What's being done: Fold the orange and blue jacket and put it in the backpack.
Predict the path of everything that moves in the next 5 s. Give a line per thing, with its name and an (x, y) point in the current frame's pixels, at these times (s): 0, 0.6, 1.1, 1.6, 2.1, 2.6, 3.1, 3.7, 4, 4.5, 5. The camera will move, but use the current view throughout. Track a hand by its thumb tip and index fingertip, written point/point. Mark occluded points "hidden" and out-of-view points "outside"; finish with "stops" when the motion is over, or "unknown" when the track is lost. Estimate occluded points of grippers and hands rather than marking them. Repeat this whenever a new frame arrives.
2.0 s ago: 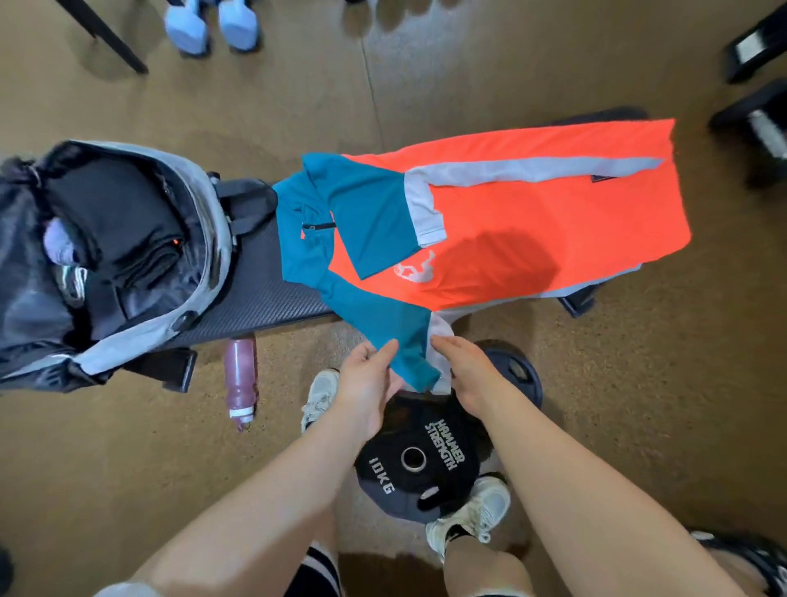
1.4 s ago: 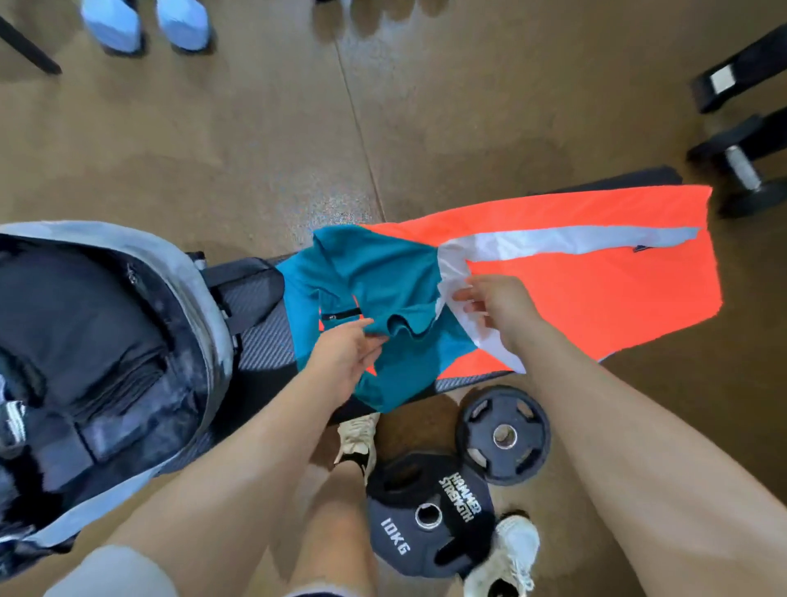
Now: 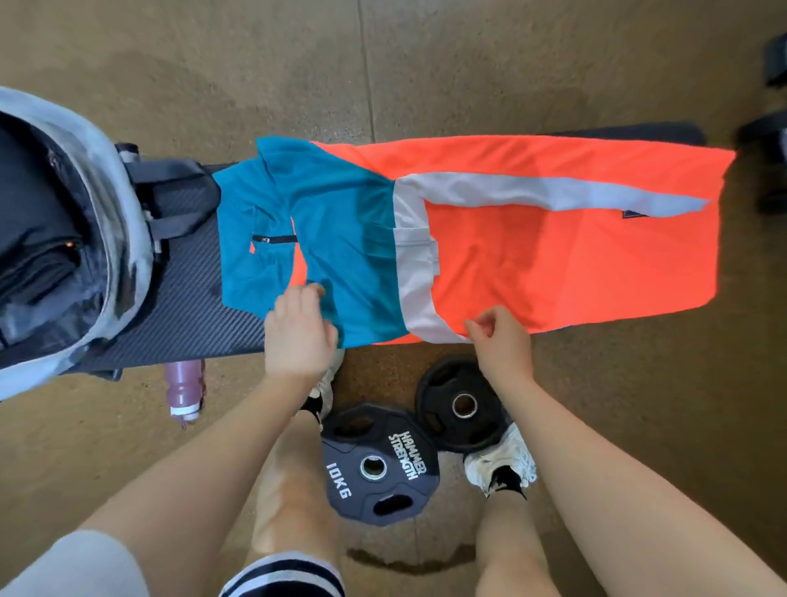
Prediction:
orange and blue jacket: (467, 240) (473, 247) (453, 232) (460, 234) (494, 239) (488, 232) (498, 226) (481, 216) (479, 214) (483, 206) (473, 217)
left hand: (323, 318)/(317, 295) (440, 323)/(438, 312) (417, 261)/(422, 242) (557, 308)/(583, 293) (628, 280)/(604, 280) (607, 261)/(592, 242) (605, 232)/(599, 205) (586, 193)/(568, 191) (590, 184)/(563, 190) (593, 180)/(570, 170) (589, 206)/(563, 150)
right hand: (469, 321)/(474, 323) (512, 331)/(513, 335) (555, 291)/(545, 287) (619, 329)/(595, 331) (681, 310)/(669, 317) (692, 268)/(702, 259) (686, 228)/(689, 210) (721, 153)/(718, 160) (630, 202)/(633, 178) (678, 182)/(656, 183) (675, 168)/(685, 130)

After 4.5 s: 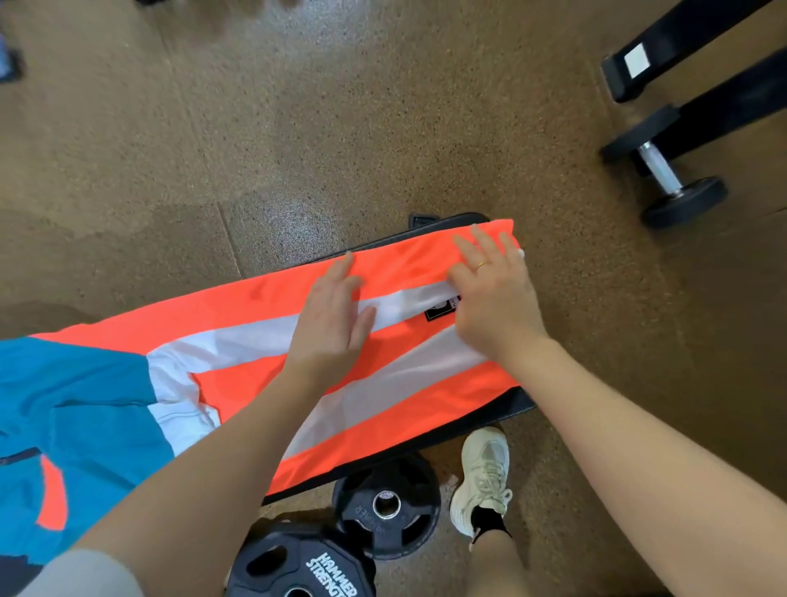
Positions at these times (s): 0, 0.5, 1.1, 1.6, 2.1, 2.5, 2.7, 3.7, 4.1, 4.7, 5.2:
orange and blue jacket: (240, 375) (243, 381) (272, 393) (288, 399) (130, 457) (1, 500) (52, 470) (122, 429) (111, 434) (114, 424) (144, 457)
left hand: (374, 308)/(364, 288) (392, 325)/(355, 264) (533, 386)/(543, 342) (524, 374)/(508, 393) (208, 480)/(198, 439) outside outside (139, 513)/(62, 464) (160, 498)/(158, 450) (277, 493)/(258, 485) outside/(194, 538)
right hand: (463, 294)/(455, 287) (478, 262)/(481, 216) (494, 238)/(492, 234) (499, 232)/(506, 229) (193, 276)/(155, 258) outside outside (73, 419)/(49, 378) (210, 311)/(219, 271) (243, 300)/(245, 304) (329, 379)/(295, 375)

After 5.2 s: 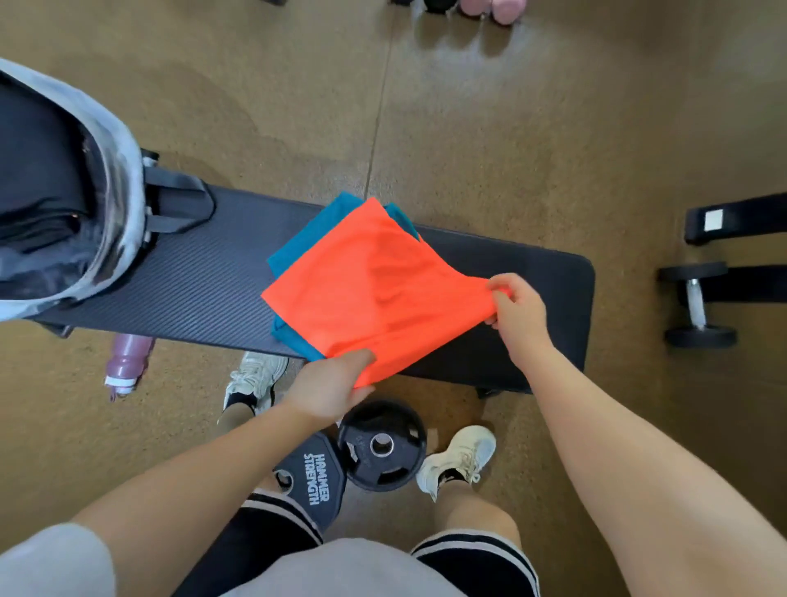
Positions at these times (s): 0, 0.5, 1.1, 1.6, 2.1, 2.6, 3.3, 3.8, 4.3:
orange and blue jacket: (375, 289) (325, 265) (326, 256) (330, 263) (328, 257) (366, 364) (383, 289) (376, 290) (338, 280)
left hand: (374, 379)/(373, 349) (249, 291)/(248, 280) (303, 277)/(295, 245) (320, 308)/(299, 265) (306, 325)/(312, 296) (284, 339)/(303, 340) (347, 262)/(346, 246) (383, 324)/(391, 273) (335, 279)/(346, 270)
right hand: (497, 298)/(483, 287) (383, 196)/(380, 201) (310, 247)/(305, 225) (384, 271)/(383, 235) (395, 275)/(385, 270) (416, 335)/(412, 333) (454, 264)/(478, 254) (425, 301)/(432, 309) (343, 289)/(349, 280)

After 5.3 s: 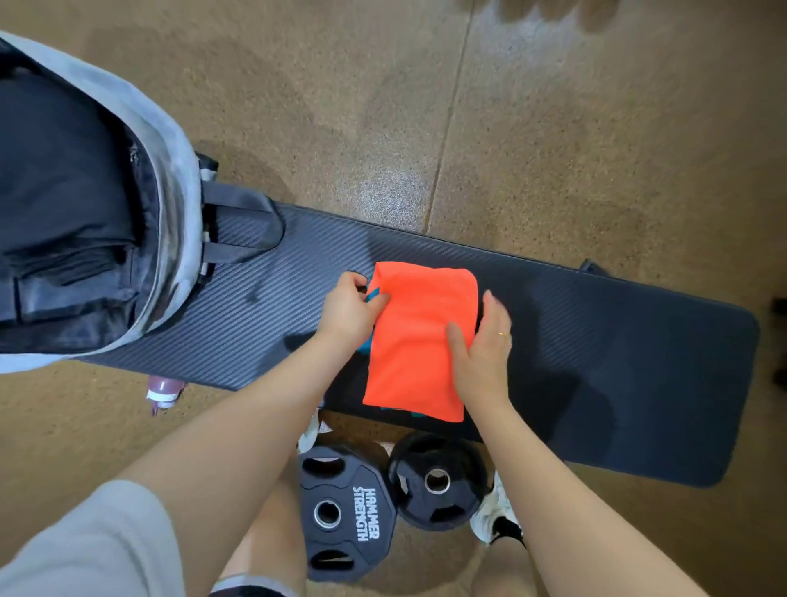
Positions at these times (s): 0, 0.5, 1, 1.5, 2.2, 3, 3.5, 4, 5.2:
orange and blue jacket: (418, 338) (479, 410) outside outside outside outside outside outside hidden
gray and black backpack: (86, 209) (86, 209) (86, 209) (86, 209) (48, 238) (55, 232) outside (1, 215) outside
left hand: (388, 293)/(368, 284) (430, 423)/(413, 341) outside outside outside outside outside outside outside
right hand: (452, 316)/(487, 290) (478, 401)/(478, 340) (35, 414)/(22, 326) outside outside (218, 268)/(188, 255) outside outside outside

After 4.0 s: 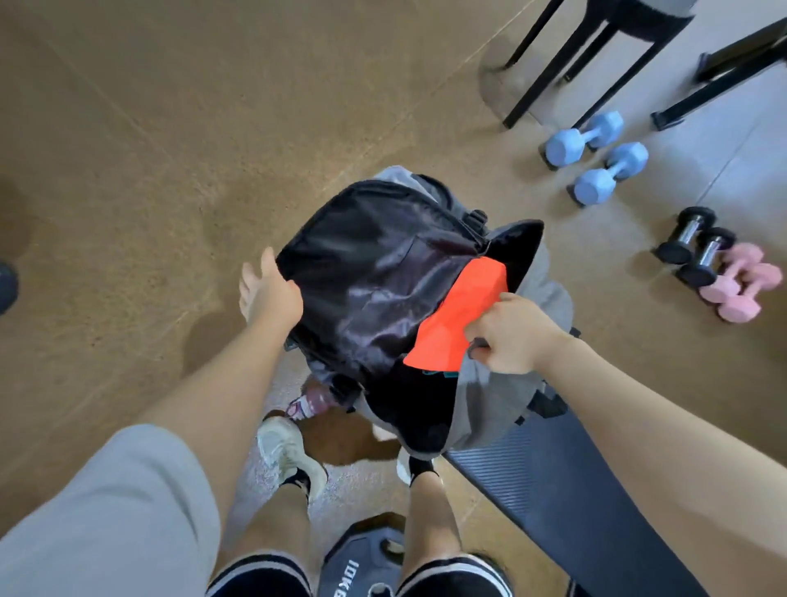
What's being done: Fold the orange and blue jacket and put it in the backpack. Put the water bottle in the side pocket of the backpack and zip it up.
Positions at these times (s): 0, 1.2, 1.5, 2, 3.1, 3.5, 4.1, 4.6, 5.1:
gray and black backpack: (418, 308) (362, 311) (330, 321) (47, 505) (170, 479) (185, 468) (260, 462) (255, 462) (245, 440)
purple water bottle: (312, 402) (312, 402) (312, 402) (312, 402) (312, 402) (312, 402) (348, 395) (359, 382) (278, 373)
left hand: (285, 282)/(266, 251) (400, 399)/(370, 399) (264, 402)/(254, 403) outside (152, 530)/(142, 519) (222, 475)/(203, 471) (270, 482)/(263, 478) (303, 413)/(296, 392) (246, 389)/(240, 376)
right hand: (477, 348)/(494, 344) (412, 364)/(406, 302) (365, 358)/(364, 333) (8, 427)/outside (200, 473)/(201, 466) (212, 477)/(202, 477) (337, 404)/(322, 387) (349, 392)/(345, 371) (265, 381)/(274, 357)

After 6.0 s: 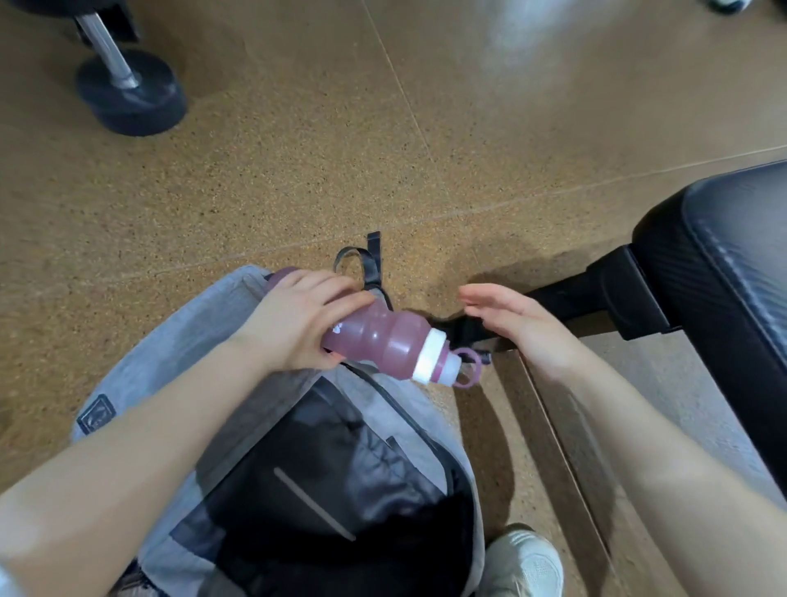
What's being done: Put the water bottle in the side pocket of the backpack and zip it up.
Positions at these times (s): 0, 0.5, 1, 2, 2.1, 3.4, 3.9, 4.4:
gray and black backpack: (277, 443) (288, 450) (294, 442) (315, 464) (312, 465) (309, 461) (319, 468) (319, 483)
purple water bottle: (363, 330) (431, 327) (411, 388) (420, 399) (420, 406) (422, 412) (419, 410) (412, 439)
left hand: (345, 356)/(368, 295) (348, 340)/(353, 296) (342, 350)/(346, 316) (356, 331)/(341, 325) (356, 345)/(343, 334) (346, 373)/(353, 345) (363, 327)/(348, 337) (369, 356)/(341, 366)
right hand: (477, 317)/(455, 291) (422, 361)/(438, 297) (417, 415)/(410, 343) (421, 428)/(401, 342) (426, 434)/(403, 349) (421, 437)/(415, 357) (414, 436)/(422, 355) (389, 458)/(416, 397)

